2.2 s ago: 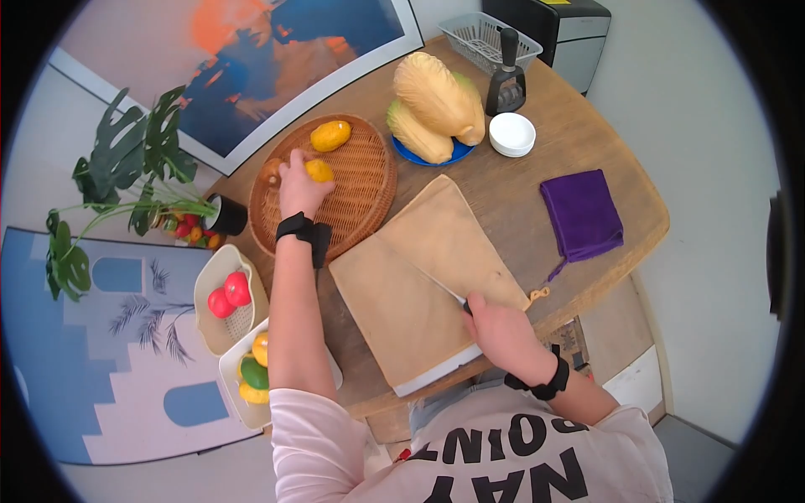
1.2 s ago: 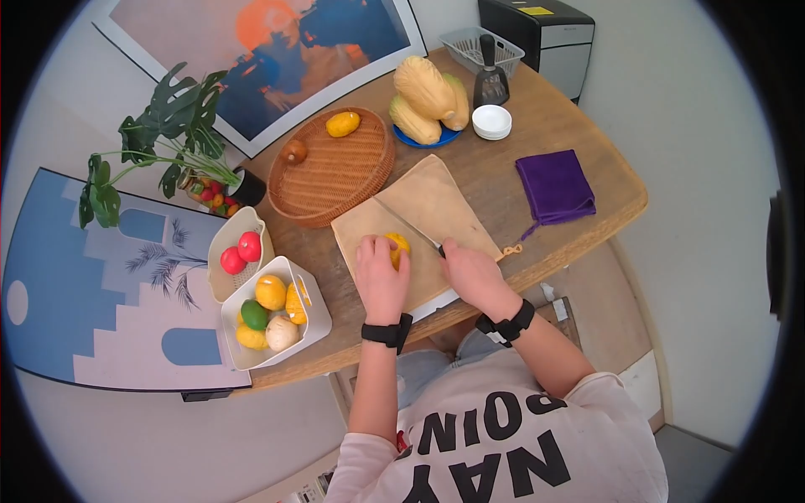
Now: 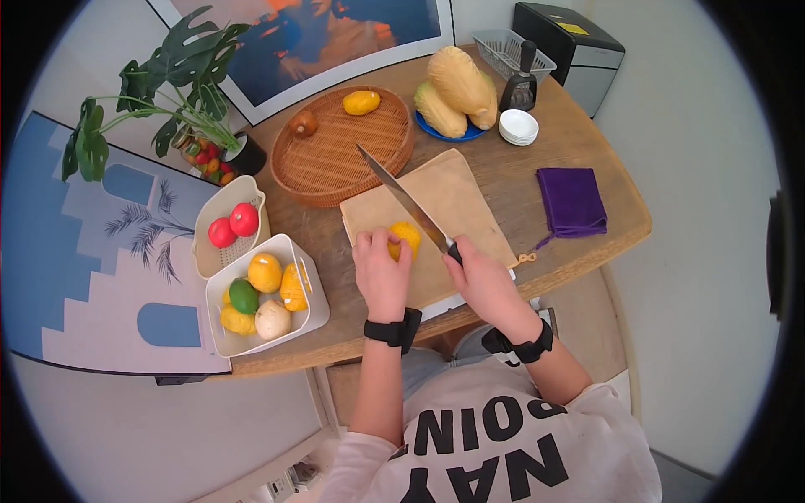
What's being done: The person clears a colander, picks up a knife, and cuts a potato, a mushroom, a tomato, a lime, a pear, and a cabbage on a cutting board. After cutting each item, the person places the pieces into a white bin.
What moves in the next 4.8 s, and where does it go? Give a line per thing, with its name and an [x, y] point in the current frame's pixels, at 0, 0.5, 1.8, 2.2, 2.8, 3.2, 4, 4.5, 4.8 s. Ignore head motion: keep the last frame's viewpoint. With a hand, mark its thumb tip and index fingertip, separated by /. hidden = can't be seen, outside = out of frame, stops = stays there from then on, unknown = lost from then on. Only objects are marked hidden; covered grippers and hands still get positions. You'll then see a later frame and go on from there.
kitchen knife with black handle: [413, 209] [409, 221] [400, 218] [403, 227] [395, 232] [385, 243] [432, 224] [432, 221] [421, 217]
left hand: [402, 245]/[393, 242] [401, 249]/[393, 243] [396, 249]/[389, 247] [396, 254]/[384, 251] [391, 261]/[382, 258] [388, 266]/[378, 261] [408, 263]/[413, 225] [408, 248]/[389, 227] [407, 248]/[393, 238]
right hand: [447, 262]/[460, 257] [443, 264]/[455, 257] [439, 268]/[453, 261] [440, 272]/[454, 267] [434, 278]/[448, 273] [428, 287]/[441, 279] [461, 266]/[473, 261] [460, 266]/[469, 255] [452, 266]/[461, 257]

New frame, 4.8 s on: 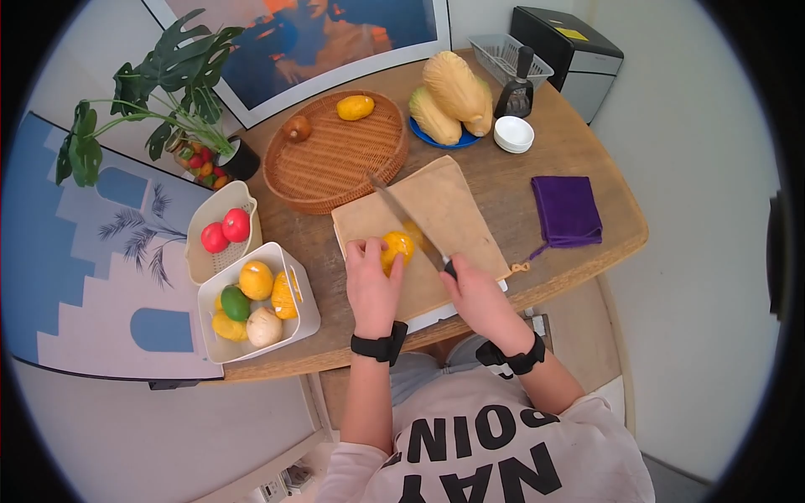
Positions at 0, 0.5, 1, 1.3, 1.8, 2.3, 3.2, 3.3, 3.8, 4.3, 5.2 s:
kitchen knife with black handle: [413, 228] [407, 230] [393, 233] [386, 237] [383, 239] [382, 252] [413, 223] [416, 230] [411, 224] [399, 238] [391, 228]
left hand: [398, 258]/[384, 248] [383, 261]/[376, 253] [378, 262]/[369, 259] [378, 263]/[370, 259] [374, 266]/[366, 262] [371, 271]/[365, 267] [397, 266]/[377, 236] [399, 269]/[388, 237] [396, 253]/[387, 250] [389, 251]/[381, 250] [375, 254]/[369, 254]
right hand: [443, 277]/[452, 268] [438, 277]/[450, 270] [429, 285]/[439, 275] [423, 287]/[435, 279] [422, 291]/[434, 282] [420, 295]/[431, 286] [444, 273]/[455, 265] [448, 277]/[459, 271] [445, 278]/[458, 271] [435, 283]/[447, 274] [427, 283]/[442, 276]

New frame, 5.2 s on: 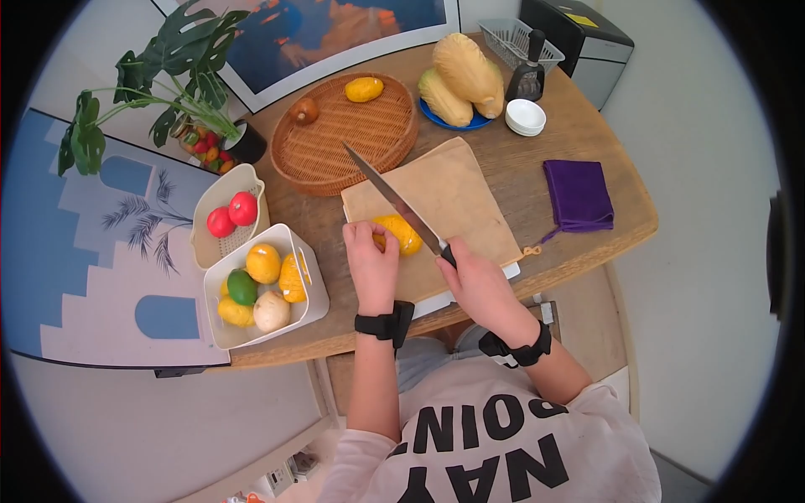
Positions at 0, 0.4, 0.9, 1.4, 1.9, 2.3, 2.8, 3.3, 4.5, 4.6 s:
yellow potato: [396, 235] [398, 234] [397, 233] [397, 232] [394, 230] [405, 220] [399, 221] stops
kitchen knife with black handle: [402, 207] [402, 220] [397, 225] [391, 219] [404, 218] [430, 209] [425, 195] [421, 207] [414, 206] [410, 201]
left hand: [386, 235]/[380, 235] [388, 236]/[378, 230] [378, 240]/[375, 236] [376, 251]/[369, 235] [388, 237]/[371, 223] [413, 242]/[404, 218] [412, 233]/[398, 215] [417, 238]/[401, 220] [389, 241]/[391, 225] [390, 243]/[390, 225]
right hand: [440, 264]/[455, 258] [442, 266]/[455, 261] [433, 271]/[447, 264] [434, 272]/[449, 266] [442, 266]/[456, 261] [460, 260]/[472, 254] [452, 252]/[465, 247] [451, 256]/[464, 251] [447, 253]/[461, 249] [444, 254]/[459, 250]

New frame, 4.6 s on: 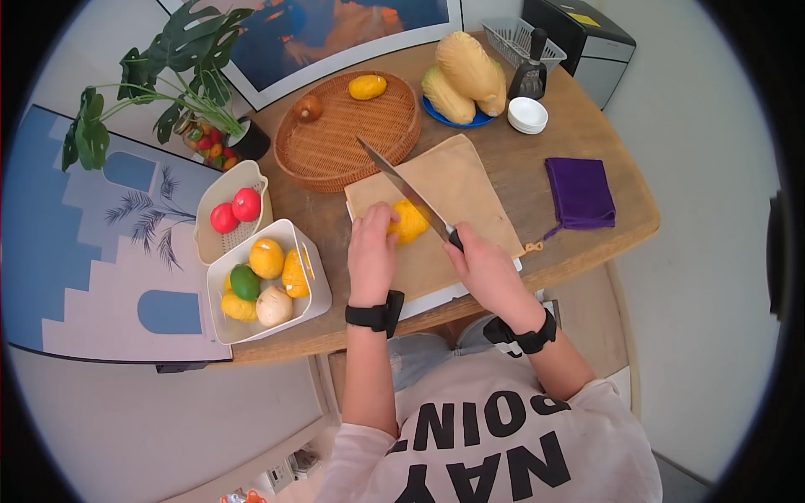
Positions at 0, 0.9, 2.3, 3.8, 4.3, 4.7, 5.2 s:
kitchen knife with black handle: [413, 196] [414, 199] [394, 212] [417, 203] [414, 202] [407, 196] [405, 207]
left hand: [393, 238]/[393, 220] [397, 235]/[389, 221] [392, 234]/[382, 233] [403, 239]/[399, 219] [398, 236]/[396, 217] [389, 233]/[385, 221] [384, 234]/[379, 227]
right hand: [447, 249]/[462, 245] [446, 250]/[460, 246] [435, 264]/[449, 257] [447, 249]/[460, 245] [446, 250]/[459, 246] [440, 253]/[455, 249] [439, 256]/[451, 248]

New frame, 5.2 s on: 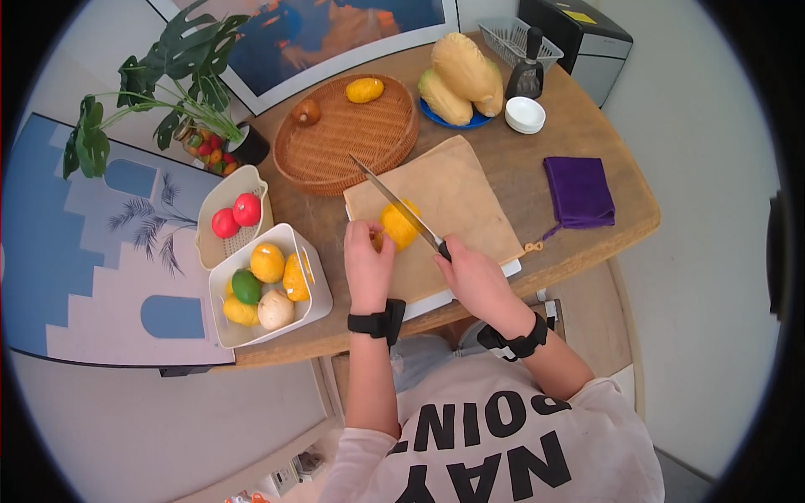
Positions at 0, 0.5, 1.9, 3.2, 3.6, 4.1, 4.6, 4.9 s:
kitchen knife with black handle: [402, 210] [394, 222] [425, 202] [408, 201] [404, 201] [401, 201] stops
left hand: [383, 238]/[377, 230] [379, 240]/[375, 235] [402, 233]/[388, 207] [392, 231]/[378, 216] [387, 230]/[378, 220] [387, 232]/[376, 226] stops
right hand: [437, 259]/[450, 250] [430, 268]/[443, 259] [453, 249]/[467, 245] [436, 244]/[448, 239] [434, 251]/[446, 245] stops

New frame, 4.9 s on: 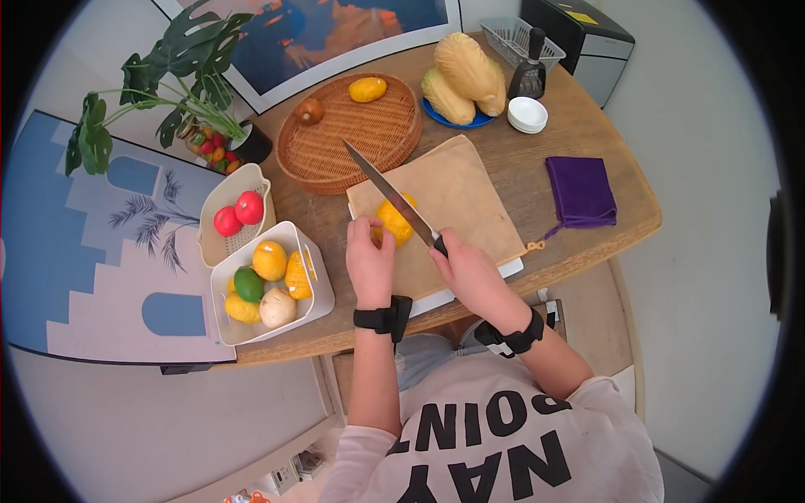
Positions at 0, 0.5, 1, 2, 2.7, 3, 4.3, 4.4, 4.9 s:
kitchen knife with black handle: [399, 201] [400, 207] [396, 213] [390, 217] [428, 202] [431, 181] [405, 203] [398, 201] [394, 211]
left hand: [386, 233]/[378, 226] [386, 233]/[378, 230] [385, 233]/[378, 231] [383, 234]/[376, 234] [400, 234]/[398, 205] [406, 230]/[391, 205] [388, 232]/[376, 219] [385, 232]/[373, 222] [381, 237]/[370, 229]
right hand: [433, 253]/[446, 248] [434, 253]/[448, 248] [430, 258]/[445, 250] [427, 262]/[439, 254] [455, 248]/[468, 245] [451, 239]/[463, 235] [436, 252]/[450, 246] [432, 252]/[447, 246] [428, 259]/[440, 250]

